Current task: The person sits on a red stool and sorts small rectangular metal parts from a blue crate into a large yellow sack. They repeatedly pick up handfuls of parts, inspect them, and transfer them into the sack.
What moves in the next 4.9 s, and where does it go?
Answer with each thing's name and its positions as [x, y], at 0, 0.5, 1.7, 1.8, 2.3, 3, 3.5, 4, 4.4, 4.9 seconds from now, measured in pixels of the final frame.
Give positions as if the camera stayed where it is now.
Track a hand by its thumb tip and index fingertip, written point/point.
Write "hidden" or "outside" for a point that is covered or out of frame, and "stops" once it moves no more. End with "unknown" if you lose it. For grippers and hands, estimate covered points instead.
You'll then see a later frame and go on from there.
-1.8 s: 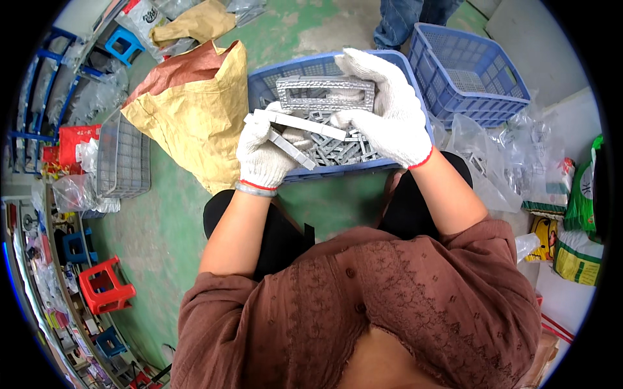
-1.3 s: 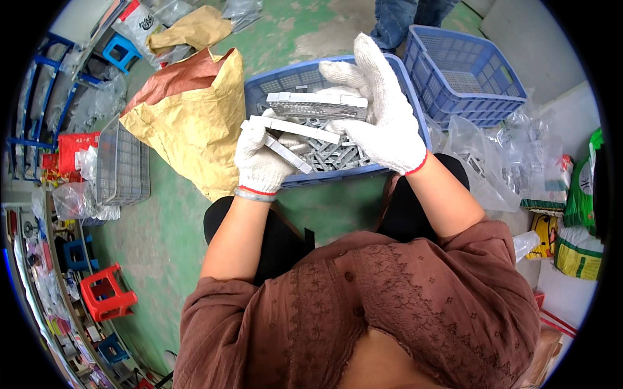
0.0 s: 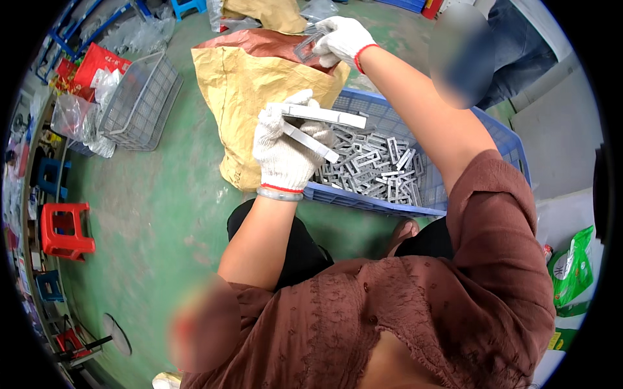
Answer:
left hand: [266, 113]/[307, 93] [253, 110]/[297, 90] [267, 111]/[304, 83] [271, 109]/[308, 83] [272, 111]/[311, 86] [275, 109]/[325, 89] stops
right hand: [317, 50]/[314, 33] [324, 57]/[310, 56] [357, 126]/[334, 96] [353, 139]/[328, 106] [357, 166]/[328, 142] [357, 176]/[321, 154] [354, 177]/[320, 154] [354, 179]/[329, 158] [353, 177]/[328, 158] [354, 183]/[328, 159]

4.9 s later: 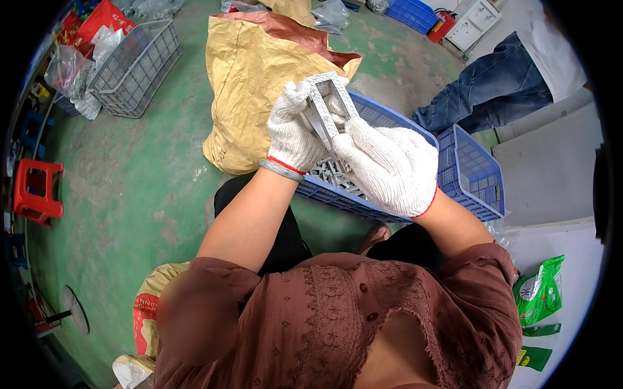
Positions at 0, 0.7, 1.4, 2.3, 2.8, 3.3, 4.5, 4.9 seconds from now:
few rectangular metal parts: [329, 106] [331, 109] [345, 110] [374, 114] [383, 124] [386, 130] [396, 167] [448, 181]
left hand: [291, 82]/[340, 81] [291, 82]/[342, 78] [294, 79]/[340, 77] [341, 121]/[367, 104] [361, 148]/[374, 131] [372, 143]/[381, 136] [394, 136]/[402, 149] [406, 141]/[412, 163]
right hand: [354, 168]/[338, 138] [352, 159]/[344, 137] [363, 140]/[357, 114] [416, 97]/[403, 69] [412, 101]/[398, 75] [411, 108]/[393, 88] [391, 195]/[407, 159] [457, 191]/[459, 173]

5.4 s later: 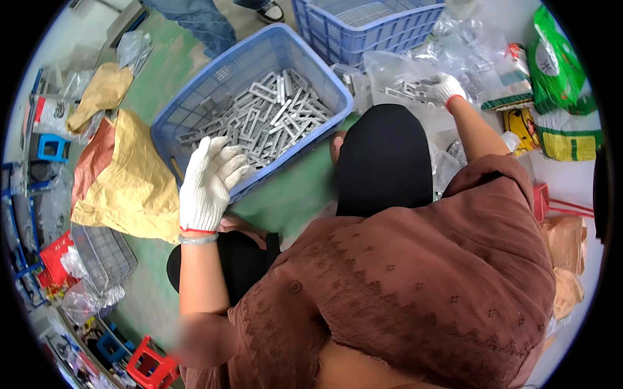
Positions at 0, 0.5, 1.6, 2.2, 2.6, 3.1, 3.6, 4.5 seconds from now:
left hand: [200, 145]/[225, 141] [190, 168]/[209, 159] [216, 178]/[220, 171] [233, 142]/[236, 137] [209, 165]/[212, 158] [201, 165]/[205, 161] [198, 187]/[200, 176] [212, 178]/[209, 173]
right hand: [426, 91]/[432, 81] [369, 75]/[372, 72] [312, 144]/[302, 137] [301, 128]/[293, 112] [286, 159]/[271, 135] [250, 178]/[241, 159] [260, 173]/[257, 160] [297, 125]/[286, 114]

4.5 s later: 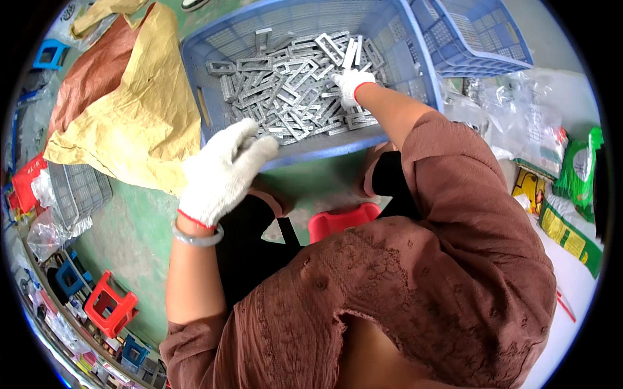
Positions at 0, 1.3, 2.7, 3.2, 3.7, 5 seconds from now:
handful of rectangular metal parts: hidden [344, 77] [355, 54] [329, 53] [339, 55] [319, 78]
left hand: [272, 149]/[260, 135] [286, 132]/[273, 124] [373, 145]/[325, 63] [305, 122]/[283, 67] [234, 94]/[278, 88] [246, 102]/[280, 82]
right hand: [350, 98]/[340, 81] [337, 62]/[336, 54] [400, 64]/[356, 27] [387, 69]/[383, 69] [402, 56]/[359, 10] [370, 78]/[344, 40]

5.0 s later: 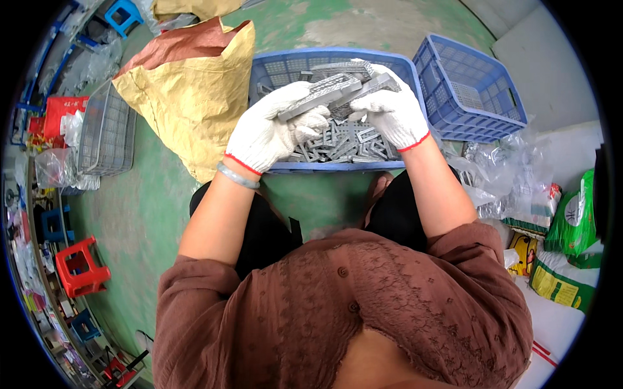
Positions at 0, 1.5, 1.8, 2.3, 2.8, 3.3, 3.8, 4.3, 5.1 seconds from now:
handful of rectangular metal parts: [338, 89] [313, 100] hidden hidden hidden [300, 82] [306, 88] [326, 91] [344, 89]
left hand: [296, 89]/[316, 87] [279, 89]/[288, 88] [274, 87]/[284, 86] [296, 86]/[300, 88] [297, 91]/[298, 90] [275, 86]/[281, 76] [286, 102]/[283, 74] [299, 98]/[311, 90] [320, 110]/[330, 109]
right hand: [367, 95]/[356, 74] [329, 194]/[322, 176] [342, 173]/[338, 158] [320, 239]/[316, 223] [329, 256]/[326, 239] [396, 132]/[375, 114] [351, 120]/[334, 85] [361, 107]/[351, 76] [368, 105]/[356, 53]

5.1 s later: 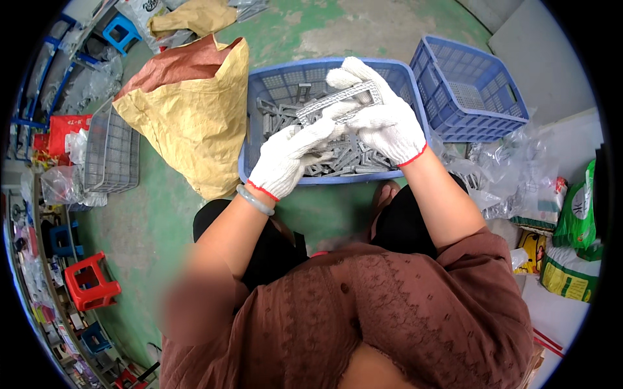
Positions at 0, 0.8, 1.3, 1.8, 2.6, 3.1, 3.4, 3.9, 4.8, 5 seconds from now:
handful of rectangular metal parts: [339, 103] [326, 117] [324, 118] [197, 41] hidden hidden hidden hidden hidden hidden
handful of rectangular metal parts: hidden hidden hidden hidden hidden hidden hidden [326, 133] [348, 113] [350, 109]
large yellow sack: [193, 109] [193, 109] [193, 109] [193, 109] [204, 127] [193, 120] stops
left hand: [316, 126]/[327, 124] [317, 141]/[307, 129] [328, 138]/[313, 132] [192, 41]/[192, 41] [198, 100]/[188, 95] [262, 132]/[255, 138] [267, 141]/[261, 134] [271, 142]/[262, 144] [312, 116]/[326, 115] [313, 119]/[322, 111]
right hand: [362, 119]/[348, 65] [358, 112]/[333, 95] [351, 136]/[329, 111] [354, 112]/[342, 88] [349, 141]/[344, 131] [336, 162]/[321, 143] [323, 158]/[319, 148] [319, 141]/[325, 134] [390, 87]/[357, 70] [398, 77]/[362, 76]

